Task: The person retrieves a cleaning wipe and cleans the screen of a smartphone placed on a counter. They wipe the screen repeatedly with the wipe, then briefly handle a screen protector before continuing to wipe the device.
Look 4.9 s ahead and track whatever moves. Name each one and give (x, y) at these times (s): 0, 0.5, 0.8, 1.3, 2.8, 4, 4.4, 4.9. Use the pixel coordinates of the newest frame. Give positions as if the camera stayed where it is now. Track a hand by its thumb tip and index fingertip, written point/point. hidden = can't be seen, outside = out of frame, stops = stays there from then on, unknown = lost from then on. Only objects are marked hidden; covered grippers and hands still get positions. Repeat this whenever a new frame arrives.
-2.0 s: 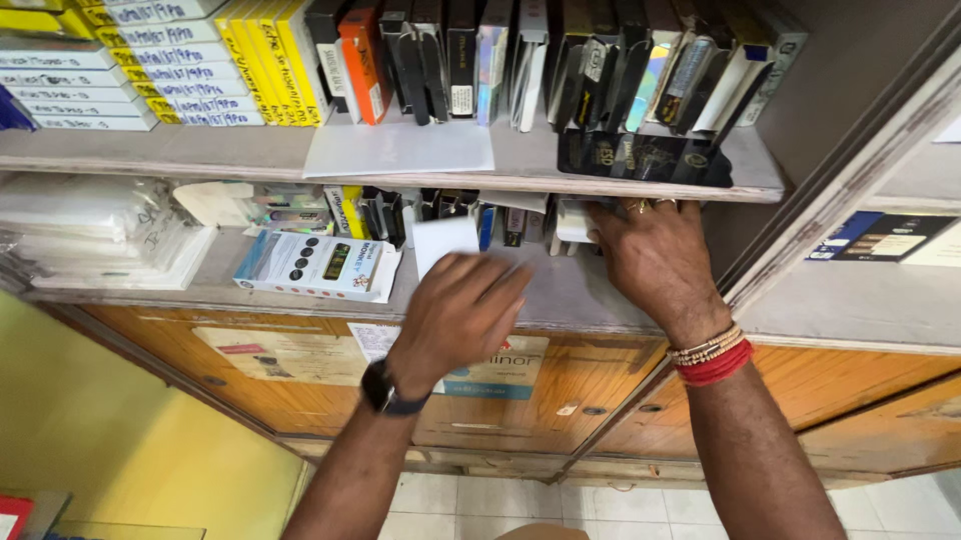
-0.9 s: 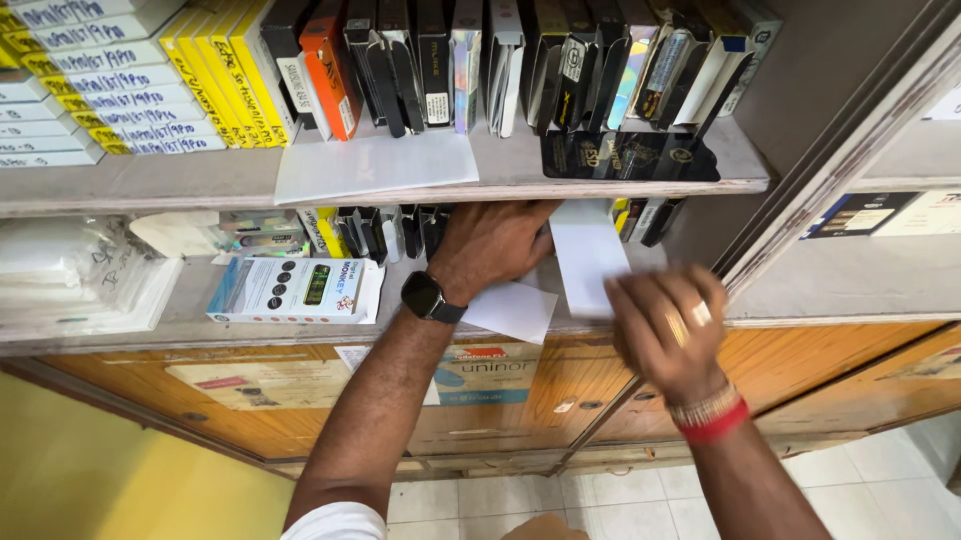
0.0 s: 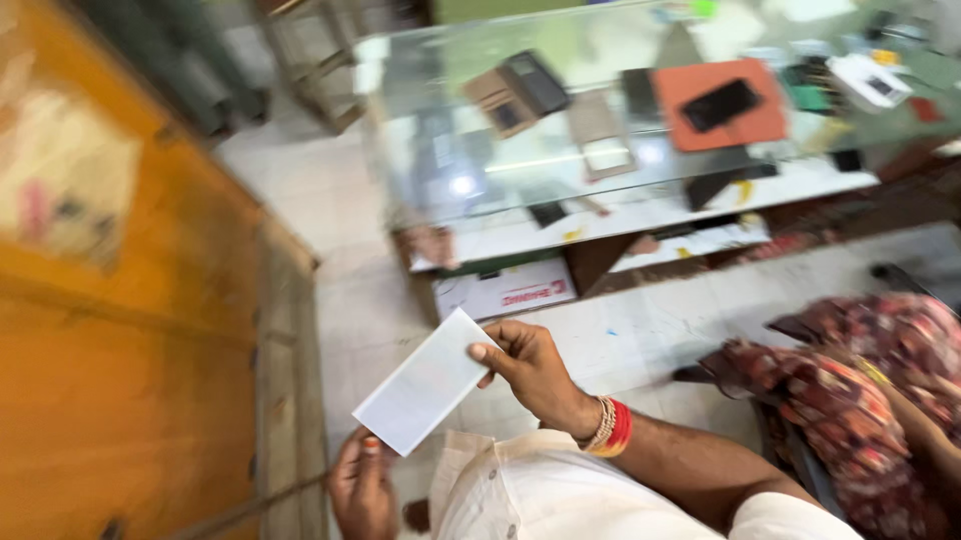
white screen protector sleeve: (425, 381) (555, 236) (561, 166) (569, 144) (577, 136) stops
left hand: (368, 437)/(382, 414) (511, 254)/(517, 257) (527, 182)/(531, 192) (539, 159)/(533, 154) (711, 283)/(699, 283) (712, 280)/(689, 284) (709, 280)/(689, 281) (773, 203)/(760, 199)
right hand: (475, 348)/(465, 348) (662, 255)/(653, 252) (686, 212)/(681, 211) (698, 231)/(703, 243) (794, 186)/(792, 192) (771, 102)/(807, 72) (827, 87)/(822, 86) (760, 193)/(753, 187)

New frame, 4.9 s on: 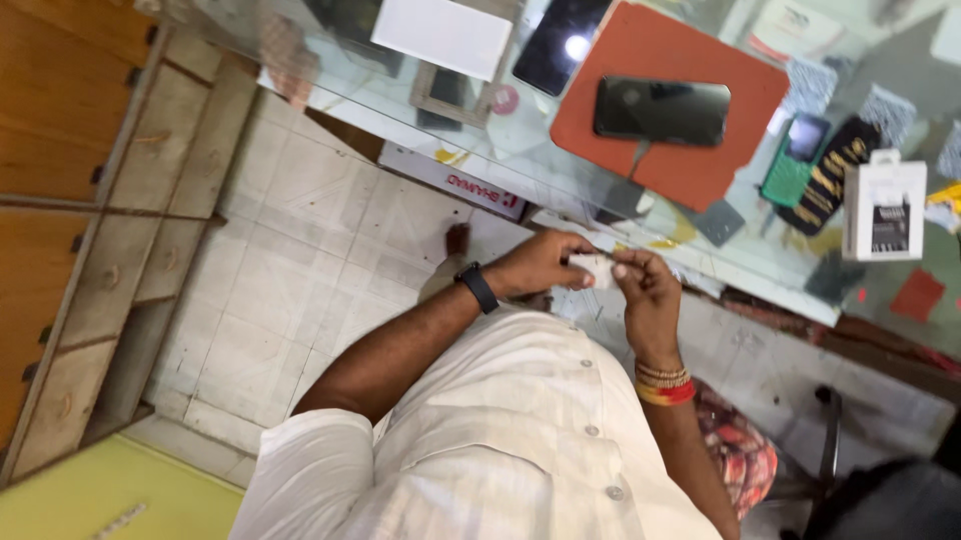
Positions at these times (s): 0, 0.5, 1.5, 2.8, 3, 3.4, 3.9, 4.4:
small white cleaning wipe: (593, 270) (485, 281) (379, 294) (551, 216) (552, 255) (579, 285) (639, 240) (784, 241)
left hand: (609, 272)/(614, 257) (481, 272)/(502, 241) (376, 275)/(383, 273) (565, 188)/(589, 116) (582, 222)/(607, 221) (572, 283)/(580, 279) (638, 227)/(644, 234) (746, 233)/(790, 194)
right hand: (611, 252)/(612, 239) (497, 277)/(513, 263) (442, 249)/(437, 252) (567, 189)/(558, 185) (563, 235)/(551, 236) (585, 290)/(597, 288) (644, 248)/(666, 234) (772, 244)/(815, 227)

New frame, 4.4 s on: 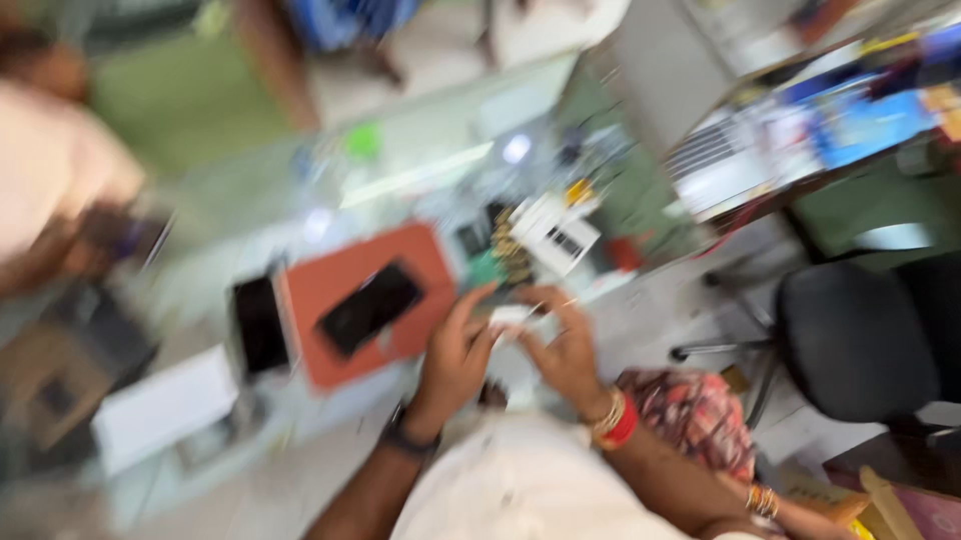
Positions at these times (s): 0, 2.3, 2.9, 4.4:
small white cleaning wipe: (514, 316) hidden (182, 172) (257, 327)
clear spray bottle: hidden hidden (165, 243) (92, 294)
left hand: (493, 329)/(489, 286) (211, 416)/(182, 382) (163, 432)/(127, 404) (220, 350)/(212, 349)

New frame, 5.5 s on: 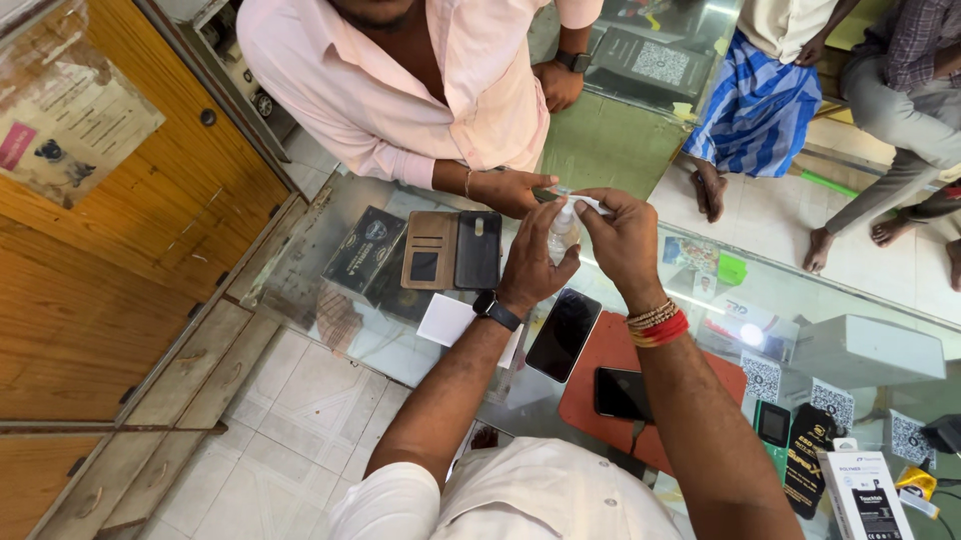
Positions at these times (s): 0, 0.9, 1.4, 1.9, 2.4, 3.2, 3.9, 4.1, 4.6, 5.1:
small white cleaning wipe: (583, 202) (580, 195) (580, 200) (582, 203) (598, 206) (810, 449) (780, 472) (744, 469) (735, 444) (744, 430)
black smartphone: (634, 396) (634, 396) (634, 396) (634, 396) (634, 396) (634, 396) (652, 398) (646, 394) (634, 390) (655, 417)
left hand: (585, 239)/(567, 186) (600, 245)/(584, 196) (597, 246)/(582, 196) (600, 243)/(584, 192) (600, 244)/(580, 189) (595, 415)/(598, 375) (640, 428)/(652, 368) (637, 420)/(640, 356) (627, 420)/(625, 355) (663, 447)/(657, 384)
right hand: (580, 203)/(577, 195) (584, 199)/(582, 202) (590, 198)/(583, 207) (591, 196)/(585, 214) (600, 197)/(589, 208) (798, 472)/(779, 463) (732, 469)/(716, 462) (701, 457)/(694, 453) (718, 442)/(731, 430) (685, 427)/(722, 406)

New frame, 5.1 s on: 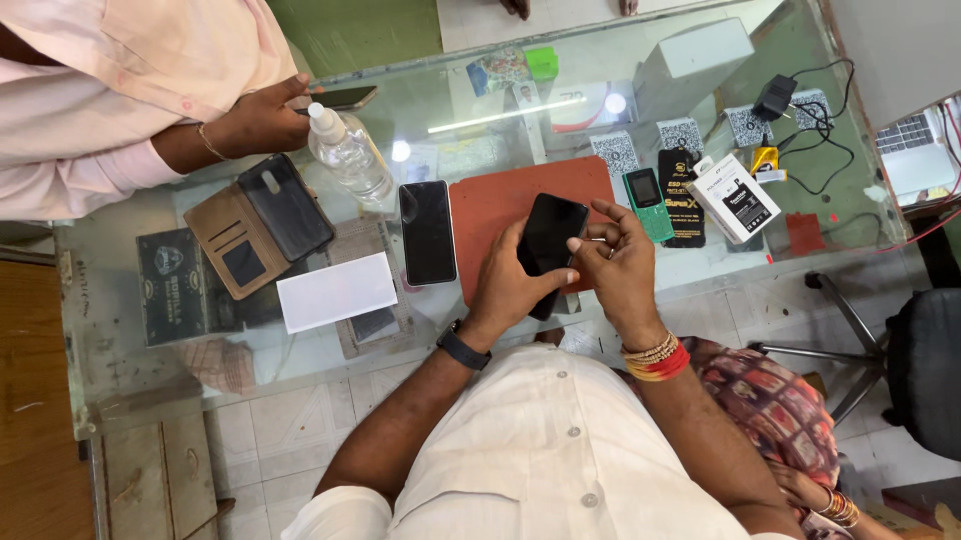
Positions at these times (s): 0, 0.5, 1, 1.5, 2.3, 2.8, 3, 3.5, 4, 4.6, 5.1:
black smartphone: (548, 252) (528, 270) (530, 262) (530, 262) (535, 276) (533, 276) (532, 277) (533, 276) (539, 276) (540, 277) (532, 274)
left hand: (569, 272)/(536, 220) (480, 232)/(558, 230) (488, 231)/(552, 245) (492, 234)/(553, 258) (498, 241)/(556, 267) (499, 233)/(556, 246) (498, 233)/(559, 246) (503, 235)/(559, 248) (507, 233)/(562, 247) (508, 234)/(561, 248) (499, 232)/(555, 242)
right hand: (577, 242)/(597, 202) (559, 234)/(577, 195) (571, 208)/(581, 187) (565, 207)/(571, 189) (578, 210)/(574, 199) (570, 194)/(568, 187) (569, 194)/(566, 185) (565, 190)/(563, 184) (567, 190)/(567, 181) (563, 189)/(562, 183) (556, 189)/(551, 182)

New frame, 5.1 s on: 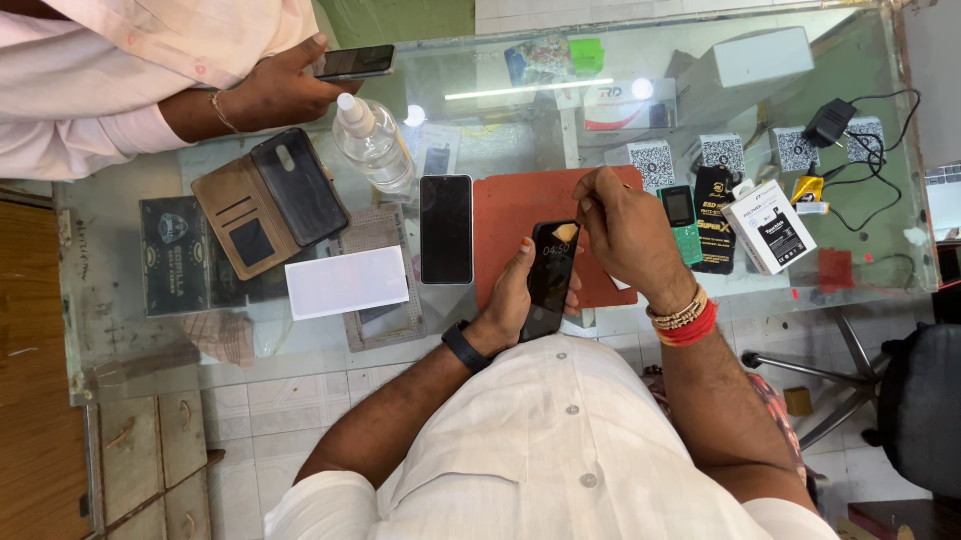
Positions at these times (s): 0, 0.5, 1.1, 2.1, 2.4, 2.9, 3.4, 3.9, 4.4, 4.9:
small white cleaning wipe: (620, 282) (620, 282) (620, 282) (620, 282) (620, 282) (620, 282) (620, 282) (646, 265) (644, 275) (697, 276)
black smartphone: (548, 280) (550, 279) (549, 276) (544, 271) (530, 265) (529, 266) (528, 241) (526, 243) (551, 241) (574, 245)
black-rimmed glass screen protector: (551, 274) (553, 272) (555, 270) (565, 285) (604, 147) (655, 79) stops
left hand: (520, 237)/(577, 251) (519, 235)/(579, 249) (517, 234)/(578, 249) (508, 225)/(571, 246) (487, 220)/(566, 230) (509, 223)/(555, 240) (492, 201)/(551, 219) (526, 222)/(535, 219) (561, 226)/(574, 209) (593, 245)/(597, 222)
right hand: (588, 201)/(584, 194) (583, 194)/(579, 192) (582, 196)/(581, 193) (587, 221)/(593, 221) (686, 110)/(679, 129) (712, 134)/(707, 140) (614, 275)/(642, 241) (646, 259)/(648, 241) (631, 266)/(637, 259) (659, 275)/(664, 258)

